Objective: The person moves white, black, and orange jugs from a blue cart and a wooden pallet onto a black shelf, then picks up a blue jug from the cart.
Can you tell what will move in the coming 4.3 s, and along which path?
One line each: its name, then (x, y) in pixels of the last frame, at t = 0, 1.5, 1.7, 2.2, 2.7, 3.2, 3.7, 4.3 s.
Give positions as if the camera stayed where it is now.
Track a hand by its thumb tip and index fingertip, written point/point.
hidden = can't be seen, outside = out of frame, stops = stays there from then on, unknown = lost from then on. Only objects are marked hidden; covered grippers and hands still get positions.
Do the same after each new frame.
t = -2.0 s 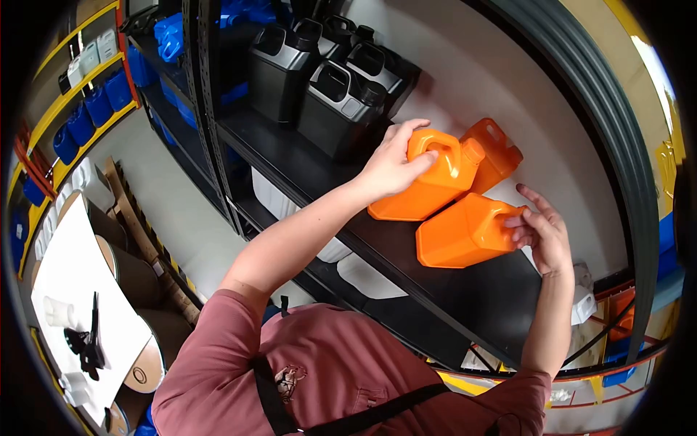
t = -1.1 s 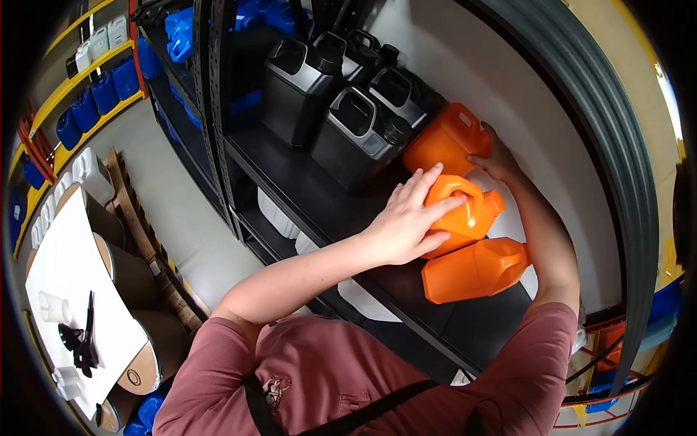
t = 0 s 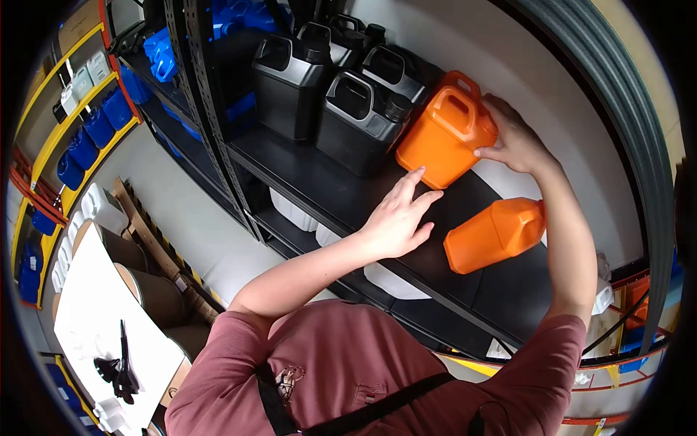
orange plastic jug: (446, 140) (457, 111) stops
orange plastic jug: (493, 234) (438, 168) (438, 169) (441, 169) (434, 165) stops
left hand: (427, 224)/(438, 192) (410, 205)/(406, 154) (409, 208)/(405, 157) (400, 215)/(396, 165) (371, 157)/(384, 107) (374, 160)/(384, 109) (385, 331)/(407, 312) (437, 360)/(435, 353)
right hand: (482, 149)/(484, 95) (452, 183)/(475, 127) (454, 182)/(479, 123) (455, 195)/(504, 147) (449, 192)/(497, 146) (452, 194)/(507, 151) (439, 324)/(476, 306) (401, 416)/(411, 412)

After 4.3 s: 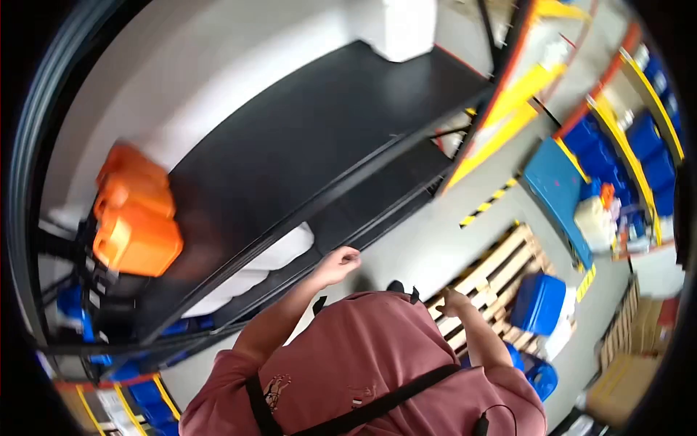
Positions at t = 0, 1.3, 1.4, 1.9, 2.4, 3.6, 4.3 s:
cream jug with yellow cap: (594, 226) (594, 226) (594, 226) (594, 226) (594, 226) (588, 208) (577, 191)
left hand: (360, 260)/(358, 254) (536, 157)/(531, 156) (532, 152)/(527, 151) (549, 133)/(544, 133) (574, 140)/(570, 141) (596, 204)/(593, 201) (582, 185)/(581, 182)
right hand: (435, 308)/(444, 291) (515, 280)/(513, 282) (558, 259)/(557, 263) (576, 221)/(574, 228) (598, 226)/(597, 231) (607, 239)/(606, 239) (606, 227)/(604, 222)

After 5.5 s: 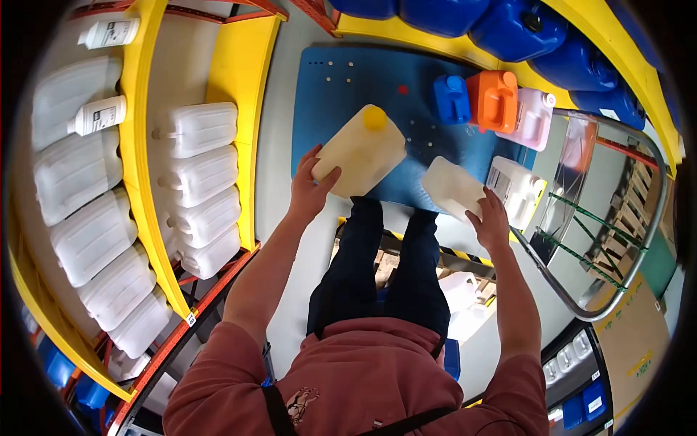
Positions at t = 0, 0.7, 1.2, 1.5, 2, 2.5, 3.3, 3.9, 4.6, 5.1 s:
cream jug with yellow cap: (359, 153) (212, 283) (225, 354) (220, 371) (200, 375) (211, 394) (233, 434) (236, 435) (225, 434) (203, 425)
cream jug with white cap: (454, 190) (438, 211) (201, 292) (170, 333) (168, 357) (189, 389) (192, 432) (176, 404) (173, 393) (162, 400)
left hand: (336, 170)/(329, 158) (191, 336)/(187, 328) (218, 376)/(211, 377) (218, 391)/(212, 389) (197, 388)/(197, 391) (214, 407)/(217, 412) outside outside outside (207, 434)/(204, 435)
right hand: (469, 213)/(479, 201) (460, 250)/(476, 210) (183, 330)/(175, 310) (153, 356)/(144, 343) (149, 359)/(144, 353) (173, 388)/(170, 385) outside/(177, 433) (171, 414)/(166, 409) (164, 402)/(159, 399) (203, 435)/(188, 430)

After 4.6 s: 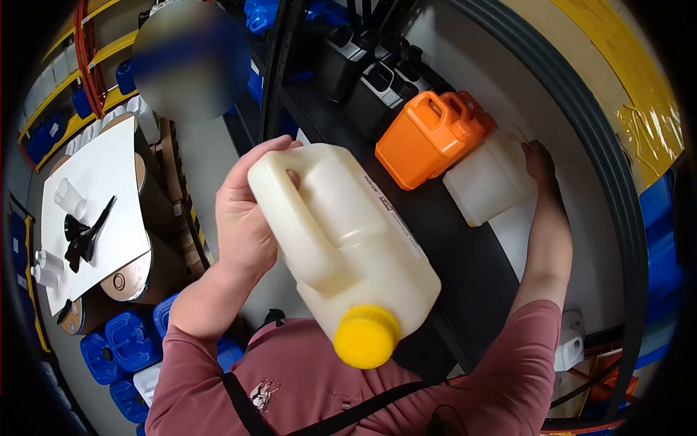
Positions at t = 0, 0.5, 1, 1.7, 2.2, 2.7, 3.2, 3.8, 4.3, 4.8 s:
cream jug with yellow cap: (348, 245) (464, 227) (487, 196) (486, 183) (481, 186) stops
cream jug with white cap: (490, 177) (525, 151) stops
left hand: (293, 178)/(286, 139) (455, 170)/(472, 140) (485, 232)/(492, 190) (461, 238)/(460, 199) (455, 236)/(459, 209) (417, 308)/(423, 306) (403, 362)/(406, 362) outside outside outside
right hand: (522, 143)/(529, 147) (510, 268)/(551, 217) (490, 227)/(534, 210) (489, 212)/(523, 202) (482, 228)/(520, 218) (481, 302)/(512, 274) (459, 396)/(482, 389) outside outside outside

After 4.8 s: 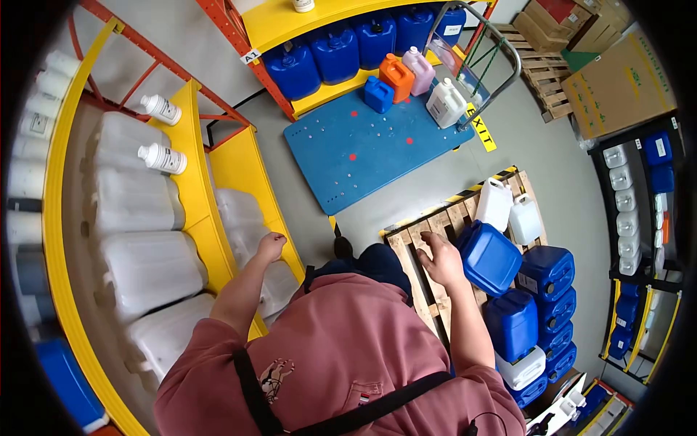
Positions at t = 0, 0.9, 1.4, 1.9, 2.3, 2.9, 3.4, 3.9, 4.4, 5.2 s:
white jug with white cap: (446, 104) (445, 103) (436, 117) (350, 149) (307, 235) (316, 269) (281, 261) (278, 245) (287, 321) outside
left hand: (284, 239)/(284, 238) (346, 192)/(341, 197) (366, 195)/(363, 202) (350, 184)/(340, 186) (342, 225)/(324, 234) (320, 296)/(314, 301) (248, 319)/(240, 315) (231, 282)/(232, 265) (263, 387)/(245, 373) outside
right hand: (420, 251)/(425, 236) (453, 97)/(459, 92) (436, 110)/(445, 109) (354, 138)/(353, 139) (313, 224)/(311, 227) (311, 226)/(282, 225) (279, 239)/(228, 232) (302, 213)/(253, 179) (297, 300)/(229, 288) outside

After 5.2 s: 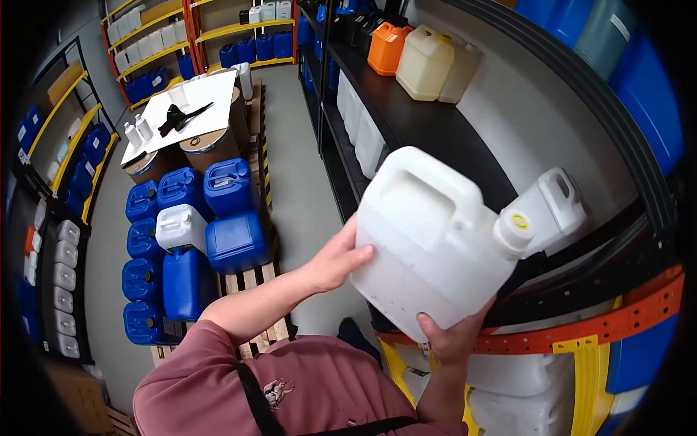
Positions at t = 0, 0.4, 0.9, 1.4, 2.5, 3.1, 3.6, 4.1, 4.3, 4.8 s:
cream jug with yellow cap: (424, 64) (424, 64) (424, 64) (433, 60) (435, 63) (423, 78) (454, 107) (461, 127) (458, 119) (465, 156)
cream jug with white cap: (461, 72) (461, 72) (461, 72) (461, 72) (452, 37) (443, 44) (470, 62) (458, 53) stops
white jug with white cap: (433, 245) (483, 178) (485, 126) (510, 137) (480, 58) stops
left hand: (374, 249)/(377, 208) (442, 157)/(449, 116) (419, 95)/(435, 89) (402, 60)/(401, 50) (406, 66)/(401, 45) (392, 70)/(396, 42) (416, 98)/(426, 67) (415, 108)/(429, 82) (414, 106)/(427, 82) (408, 102)/(417, 71)
right hand: (418, 318)/(487, 271) (463, 215)/(499, 199) (477, 137)/(505, 141) (493, 129)/(511, 135) (452, 42)/(458, 38) (455, 48)/(457, 40) (492, 81)/(498, 75) (494, 94)/(491, 100) (473, 89)/(472, 89) (491, 133)/(494, 134)

